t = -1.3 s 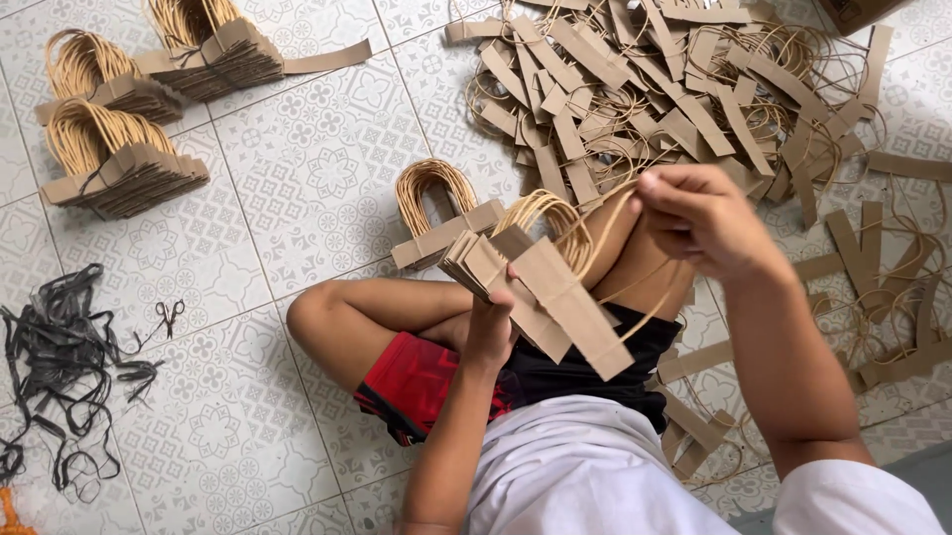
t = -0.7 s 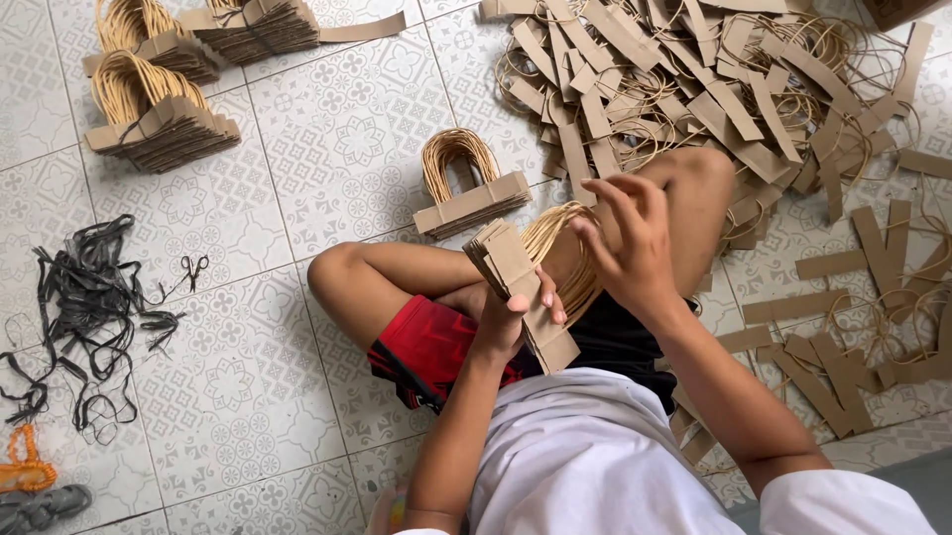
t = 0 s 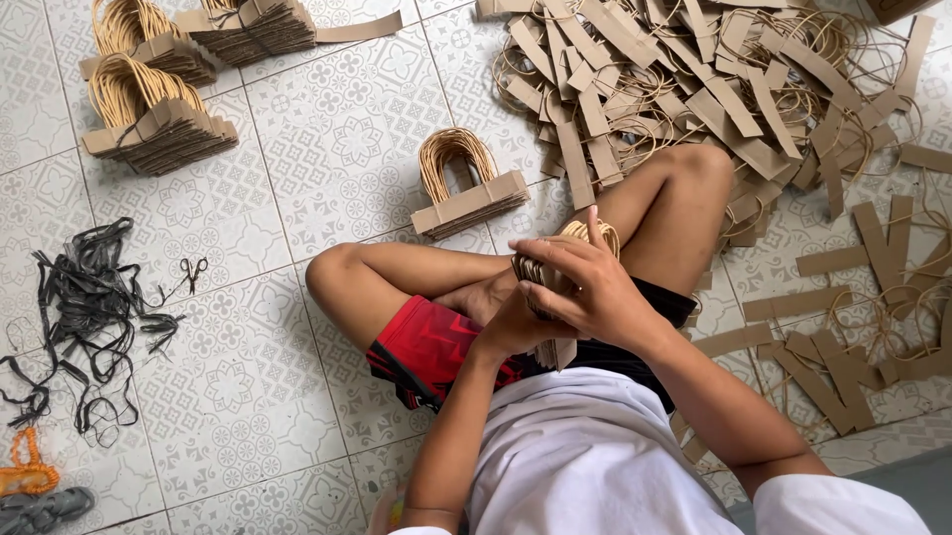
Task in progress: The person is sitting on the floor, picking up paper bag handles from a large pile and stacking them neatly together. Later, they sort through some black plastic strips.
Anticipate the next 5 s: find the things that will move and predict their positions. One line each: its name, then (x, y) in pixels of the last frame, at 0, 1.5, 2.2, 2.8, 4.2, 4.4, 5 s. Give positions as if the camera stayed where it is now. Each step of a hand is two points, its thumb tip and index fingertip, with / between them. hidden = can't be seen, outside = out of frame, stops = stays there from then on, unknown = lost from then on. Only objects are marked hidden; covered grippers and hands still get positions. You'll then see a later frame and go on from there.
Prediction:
stack of brown paper bag handles: (553, 285) (520, 236) (488, 245) (538, 278) (543, 292) (531, 273) (528, 243)
single brown paper bag handle: hidden hidden (593, 157) (545, 290) hidden hidden hidden
left hand: (576, 337)/(578, 285) (516, 223)/(510, 248) (483, 227)/(486, 253) (475, 281)/(552, 269) (563, 299)/(553, 307) (531, 255)/(519, 289) (528, 238)/(523, 259)
right hand: (523, 290)/(515, 245) (649, 143)/(652, 137) (652, 127)/(645, 126) (594, 220)/(581, 214) (523, 288)/(510, 240) (588, 172)/(580, 143) (654, 128)/(646, 125)

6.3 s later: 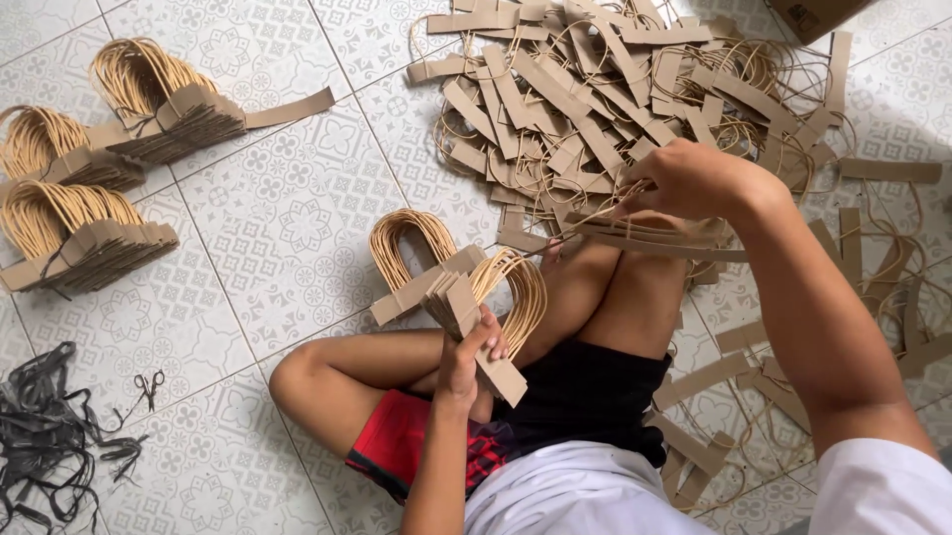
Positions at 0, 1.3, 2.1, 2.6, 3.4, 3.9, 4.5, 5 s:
stack of brown paper bag handles: (485, 318) (529, 213) (545, 226) (550, 282) (503, 384) (489, 418) (509, 396) (525, 430)
small bunch of paper bag handles: (654, 235) (716, 271) (672, 280) (585, 282) hidden hidden hidden hidden
single brown paper bag handle: hidden (662, 245) (651, 253) (625, 226) (584, 185) stops
left hand: (491, 314)/(483, 332) (538, 207)/(540, 211) (558, 235)/(555, 234) (526, 321)/(562, 268) (531, 424)/(518, 365) (538, 457)/(523, 428) (542, 423)/(536, 379) (539, 422)/(533, 430)
right hand: (622, 212)/(634, 201) (706, 212)/(704, 221) (693, 219)/(688, 226) (651, 183)/(635, 208) (482, 420)/(466, 332) (462, 428)/(451, 375) (462, 400)/(470, 389) (459, 386)/(512, 387)

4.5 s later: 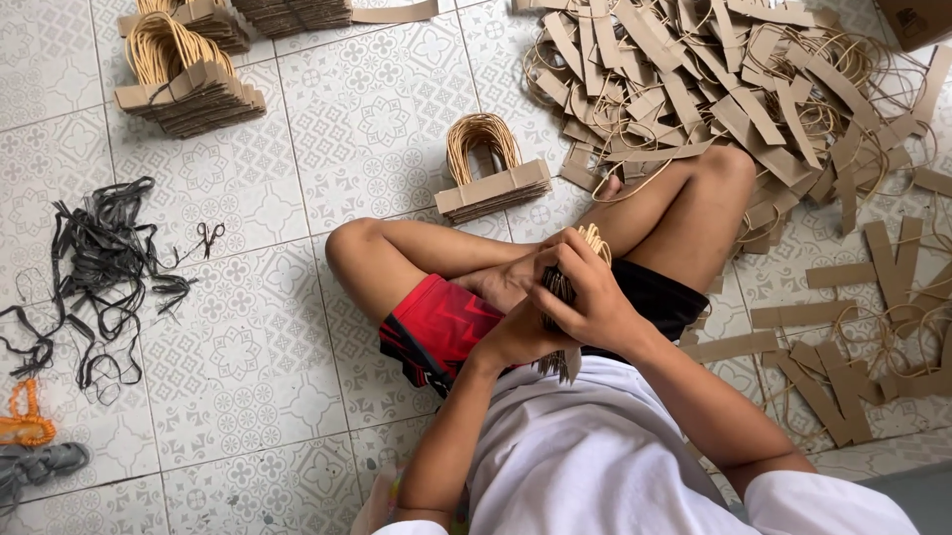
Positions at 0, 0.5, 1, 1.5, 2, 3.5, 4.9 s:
stack of brown paper bag handles: (565, 300) (575, 330) (514, 257) (510, 259) (517, 253) (523, 153) (576, 199)
left hand: (586, 340)/(587, 303) (584, 338)/(578, 342) (484, 253)/(485, 284) (483, 272)/(485, 289) (480, 264)/(490, 271) (503, 151)/(510, 156) (559, 253)/(577, 219)
right hand: (528, 282)/(538, 273) (533, 261)/(576, 280) (581, 270)/(606, 238) (534, 326)/(545, 319) (652, 247)/(609, 217) (590, 125)/(592, 120) (762, 65)/(718, 87)

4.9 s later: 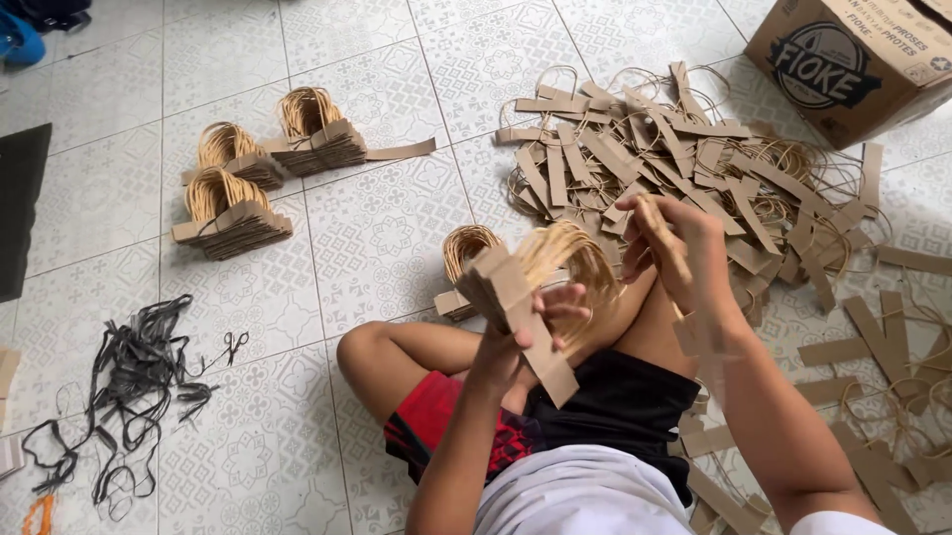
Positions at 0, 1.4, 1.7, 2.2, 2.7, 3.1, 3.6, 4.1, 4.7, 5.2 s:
stack of brown paper bag handles: (533, 297) (528, 312) (529, 319) (564, 364) (558, 357) (590, 365) (487, 340) (467, 338) stops
small bunch of paper bag handles: (681, 282) (542, 319) (539, 338) (571, 366) hidden hidden hidden hidden hidden hidden
single brown paper bag handle: hidden hidden hidden hidden (594, 276) (594, 276) (594, 276) (594, 276) (569, 310) (591, 260)
single brown paper bag handle: hidden hidden hidden hidden hidden (558, 293) (558, 293) (558, 293) (556, 279) (568, 220)
left hand: (520, 341)/(538, 312) (533, 336)/(518, 289) (529, 351)/(536, 311) (565, 394)/(585, 366) (568, 372)/(574, 358) (624, 397)/(612, 380) (484, 336)/(487, 350) (460, 335)/(466, 340) (466, 341)/(472, 346) (468, 333)/(473, 340)
right hand: (641, 197)/(620, 212) (617, 252)/(607, 218) (584, 276)/(582, 247) (575, 289)/(562, 282) (585, 352)/(576, 294) (578, 321)/(598, 329) (606, 250)/(617, 239) (636, 237)/(628, 232) (568, 283)/(604, 277) (621, 234)/(614, 227)

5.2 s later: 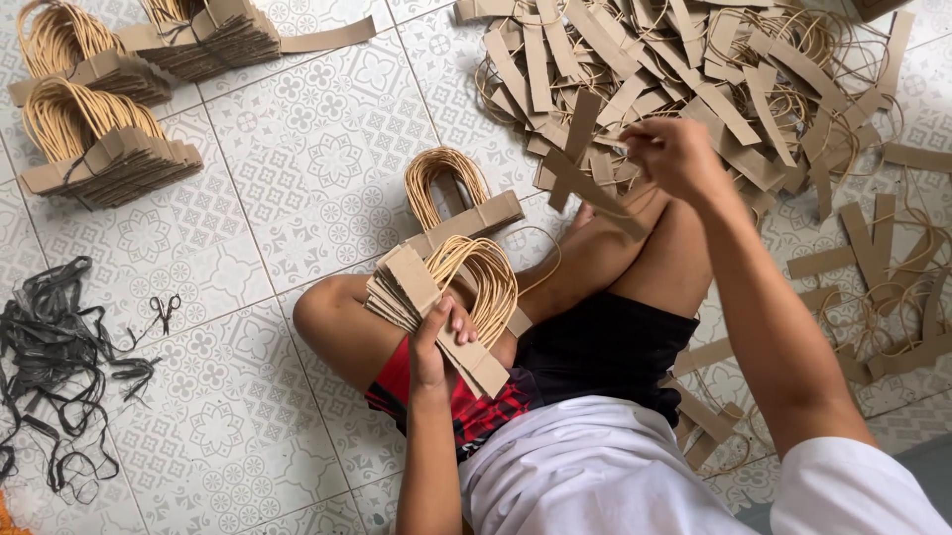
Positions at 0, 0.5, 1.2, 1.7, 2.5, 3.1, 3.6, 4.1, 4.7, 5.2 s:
stack of brown paper bag handles: (449, 305) (544, 307) (540, 306) (538, 313) (549, 330) (546, 328) (433, 350) (421, 349) (498, 297) (510, 296)
single brown paper bag handle: (515, 312) (515, 312) (515, 312) (515, 312) (515, 312) (515, 312) (515, 312) (580, 218) (512, 252) hidden
single brown paper bag handle: (595, 193) (632, 348) (672, 324) (553, 338) hidden hidden hidden hidden hidden hidden
single brown paper bag handle: (574, 149) (579, 320) (555, 342) hidden hidden hidden hidden hidden hidden hidden
left hand: (442, 298)/(449, 307) (559, 310)/(557, 293) (528, 348)/(533, 305) (546, 358)/(543, 307) (566, 374)/(571, 330) (566, 353)/(575, 331) (408, 347)/(409, 358) (382, 357)/(394, 352) (487, 331)/(507, 292) (540, 327)/(514, 292)
right hand: (630, 148)/(621, 138) (641, 240)/(637, 257) (689, 191)/(664, 223) (581, 298)/(582, 222) (609, 351)/(569, 235) (530, 339)/(511, 278) (542, 258)/(545, 235) (613, 236)/(602, 224) (548, 230)/(541, 221) (524, 283)/(526, 191)

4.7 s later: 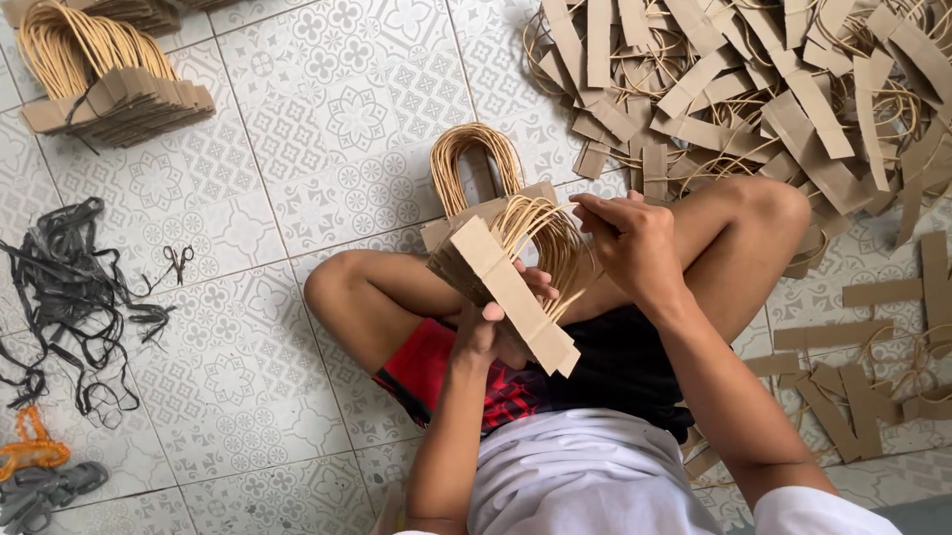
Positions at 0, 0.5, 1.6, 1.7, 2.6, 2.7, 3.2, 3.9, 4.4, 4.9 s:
stack of brown paper bag handles: (509, 275) (523, 277) (521, 286) (523, 287) (515, 252) (511, 248) (515, 241) (509, 218) (494, 187) (494, 185)
left hand: (491, 315)/(520, 268) (549, 319)/(527, 271) (535, 336)/(510, 309) (541, 338)/(517, 312) (431, 340)/(418, 236) (398, 341)/(422, 223) (461, 272)/(444, 232) (471, 253)/(464, 245) (468, 214)/(462, 187) (517, 249)/(479, 203)
right hand: (578, 209)/(571, 198) (535, 291)/(556, 175) (590, 268)/(585, 240) (587, 293)/(567, 268) (568, 274)/(574, 250) (569, 269)/(573, 246) (572, 267)/(576, 245) (543, 240)/(552, 216) (532, 193)/(542, 180) (523, 198)/(518, 177)

